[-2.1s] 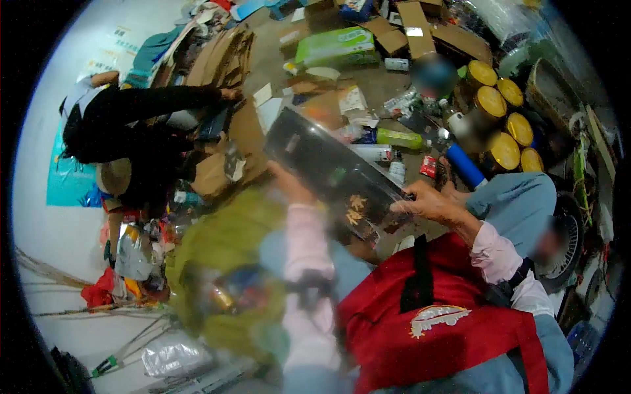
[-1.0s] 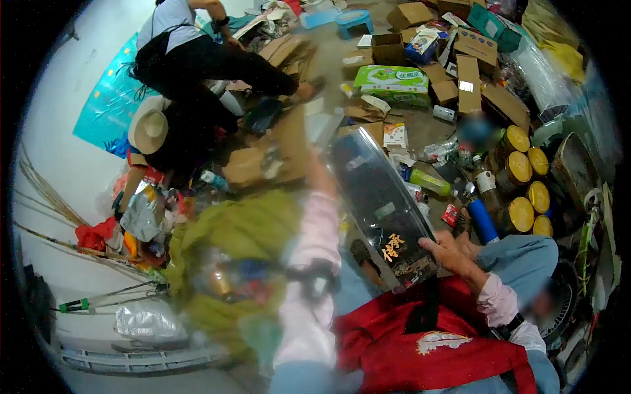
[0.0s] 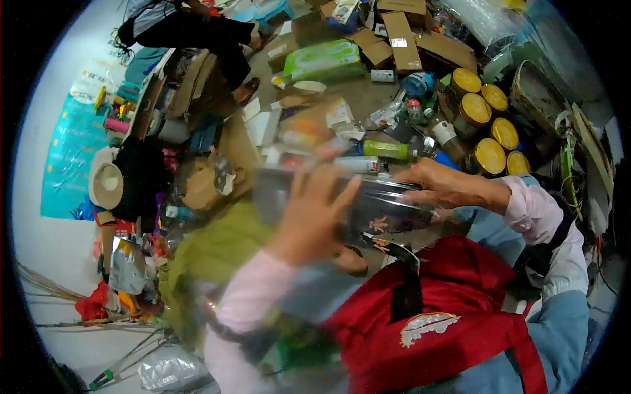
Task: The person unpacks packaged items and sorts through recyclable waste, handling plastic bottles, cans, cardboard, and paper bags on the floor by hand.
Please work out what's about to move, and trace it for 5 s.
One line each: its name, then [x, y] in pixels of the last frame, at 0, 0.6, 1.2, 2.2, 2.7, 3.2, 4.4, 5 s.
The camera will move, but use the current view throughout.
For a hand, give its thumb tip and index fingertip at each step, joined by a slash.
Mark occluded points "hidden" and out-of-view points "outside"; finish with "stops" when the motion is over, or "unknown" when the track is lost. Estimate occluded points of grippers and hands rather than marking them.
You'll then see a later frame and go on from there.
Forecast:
clear plastic packaging box: [347, 202] [366, 217] [384, 168] [328, 182] [301, 197] [201, 172] [333, 155] [335, 178]
black card insert with gold characters: [353, 212] [370, 233] [356, 184] [360, 201] [364, 203] [418, 121] [408, 132] [408, 132]
white printed card insert: hidden hidden hidden hidden hidden hidden [335, 152] [360, 191]
left hand: [344, 250]/[359, 180] [351, 267]/[365, 188] [358, 233]/[345, 169] [326, 161]/[319, 162] [266, 164]/[261, 169] [197, 191]/[190, 191] [353, 168]/[344, 152] [348, 186]/[353, 181]
right hand: [403, 199]/[398, 189] [418, 192]/[417, 188] [392, 169]/[385, 166] [363, 189]/[365, 185] [388, 198]/[383, 192] [448, 134]/[445, 129] [401, 188]/[385, 175] [392, 203]/[389, 199]

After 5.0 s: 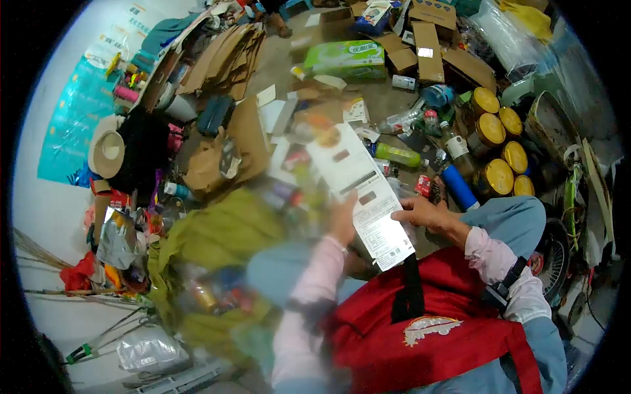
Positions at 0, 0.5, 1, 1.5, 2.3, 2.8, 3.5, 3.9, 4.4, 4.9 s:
clear plastic packaging box: [340, 182] [354, 190] [360, 194] [356, 193] [349, 165] [451, 91] [590, 299] [583, 267] [563, 259] hidden
white printed card insert: [361, 195] [406, 231] [418, 27] stops
left hand: [353, 192]/[358, 188] [321, 206]/[326, 205] [335, 211]/[334, 207] [347, 220]/[350, 220] [365, 173]/[364, 159] [436, 112]/[447, 101] [410, 159]/[412, 155] [409, 163]/[410, 161] [415, 168]/[412, 162] [408, 176]/[404, 175]
right hand: [393, 216]/[390, 211] [420, 224]/[421, 220] [419, 142]/[419, 137] [406, 202]/[403, 204] [442, 179]/[444, 169] [484, 151]/[493, 119] [597, 301]/[603, 296] [589, 290]/[593, 285] [578, 267]/[579, 266] [560, 257]/[561, 258]

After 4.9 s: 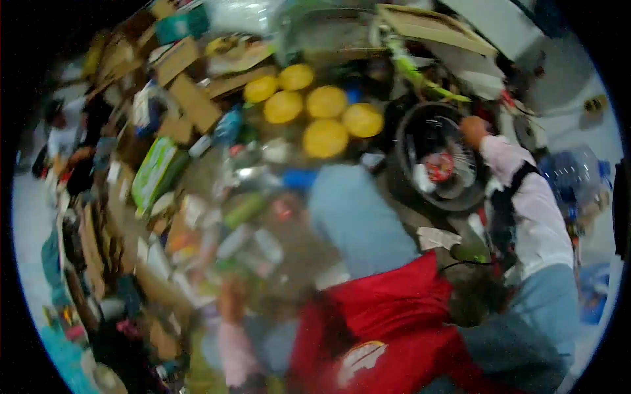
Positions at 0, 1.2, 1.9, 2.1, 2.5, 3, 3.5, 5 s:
black card insert with gold characters: [257, 183] [257, 183] [257, 183] [257, 183] [256, 176] [238, 158] [200, 166] [200, 166]
black round bin: [442, 158] [422, 151] stops
left hand: [229, 278]/[234, 268] [263, 323]/[263, 312] [238, 293]/[240, 288] [240, 291]/[242, 285] [237, 287]/[237, 278] [244, 290]/[244, 283] [235, 288]/[247, 286] [245, 290]/[241, 279]
right hand: [465, 132]/[467, 131] [293, 188]/[292, 180] [261, 184]/[253, 169] [258, 185]/[246, 167] [251, 180]/[246, 171] [222, 160]/[225, 156] [235, 194]/[227, 182] [232, 196]/[229, 199]

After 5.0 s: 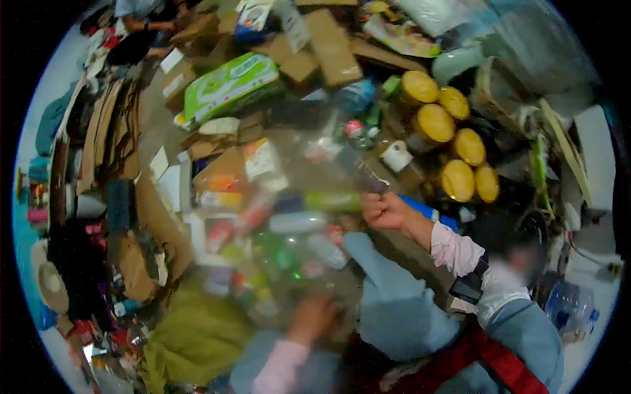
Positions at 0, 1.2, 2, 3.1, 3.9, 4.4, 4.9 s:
black round bin: [513, 236] [513, 236] [513, 234] [518, 222] stops
left hand: [333, 308]/[332, 292] [340, 292]/[334, 286] [342, 321]/[334, 309] [272, 353]/[260, 336] [176, 299]/[164, 297] [171, 285]/[163, 289] [155, 287]/[146, 286]
right hand: [368, 190]/[365, 193] [538, 239]/[538, 236] [538, 227]/[538, 224] [485, 222]/[483, 213] [375, 220]/[370, 212] [365, 189]/[360, 185] [300, 172]/[299, 167]

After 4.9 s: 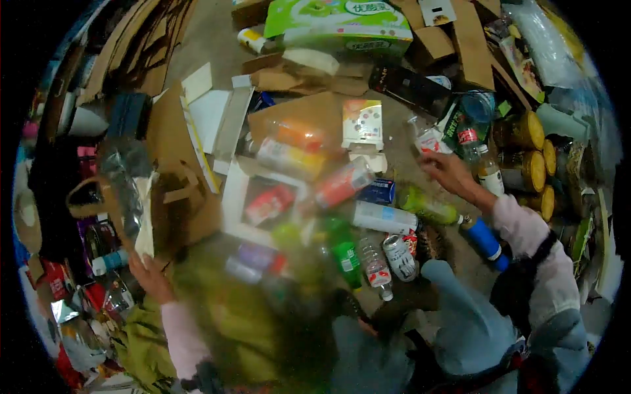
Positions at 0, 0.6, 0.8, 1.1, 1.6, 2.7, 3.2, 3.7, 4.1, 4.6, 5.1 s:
brown paper bag with foil lining: [148, 205] [179, 226] [190, 235] [209, 240] [201, 330] [231, 380] [227, 362] [205, 353] [204, 344] [270, 383] [299, 369]
small white and orange carton: [362, 124] [362, 124] [362, 124] [373, 118] [486, 234] hidden [472, 284] [472, 284] [469, 280] [464, 275] [460, 271]
left hand: [147, 256]/[133, 250] [184, 328]/[166, 312] [199, 343]/[178, 326] [208, 352]/[188, 332] outside outside outside outside outside outside outside
right hand: [427, 170]/[422, 161] [381, 133]/[387, 128] [399, 140]/[405, 130] [395, 139]/[397, 135] [494, 240]/[495, 229] [509, 298]/[507, 289] [513, 304]/[512, 294] [507, 303]/[507, 292] [502, 295]/[501, 282] [483, 267]/[484, 258] [462, 270]/[470, 252]

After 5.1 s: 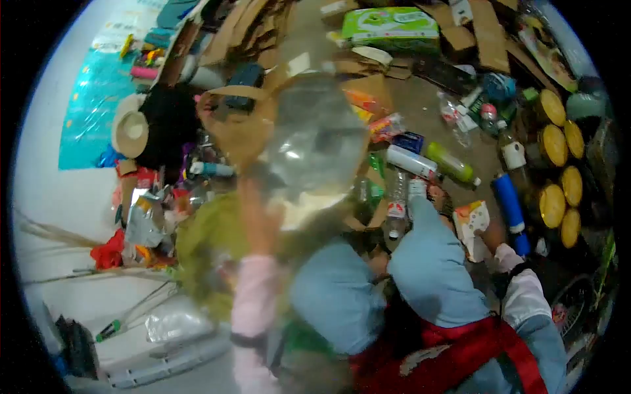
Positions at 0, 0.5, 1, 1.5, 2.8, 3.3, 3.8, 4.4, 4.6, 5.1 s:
brown paper bag with foil lining: [304, 158] [315, 142] [336, 146] [313, 151] [257, 136] [291, 126] [308, 129] [315, 132] [318, 133] [302, 139]
small white and orange carton: [472, 225] [470, 152] [380, 151] [322, 154] hidden hidden hidden hidden hidden hidden
small red carton: hidden hidden hidden hidden [431, 189] [340, 117] [311, 133] hidden hidden hidden
small clear bottle with red label: [489, 118] [489, 118] [489, 118] [489, 118] [489, 118] [489, 118] [487, 108] [469, 146] stops
dark green flat package: [481, 102] [481, 102] [481, 102] [481, 102] [481, 102] [481, 102] [481, 102] [481, 102] [488, 104] [478, 74]
left hand: [279, 205]/[251, 178] [314, 197]/[294, 174] [337, 209]/[320, 183] [296, 182]/[270, 168] [276, 173]/[253, 164] [310, 172]/[282, 155] [309, 171]/[283, 158] [300, 170]/[283, 157] [299, 166]/[282, 154] [285, 175]/[266, 172]
right hand: [479, 232]/[490, 218] [485, 162]/[479, 162] [351, 143]/[360, 147] [421, 128]/[417, 127] [429, 182]/[427, 170] [343, 116]/[342, 111] [476, 116]/[481, 108] [481, 146]/[482, 130] [490, 129]/[489, 109] [501, 101]/[499, 97]

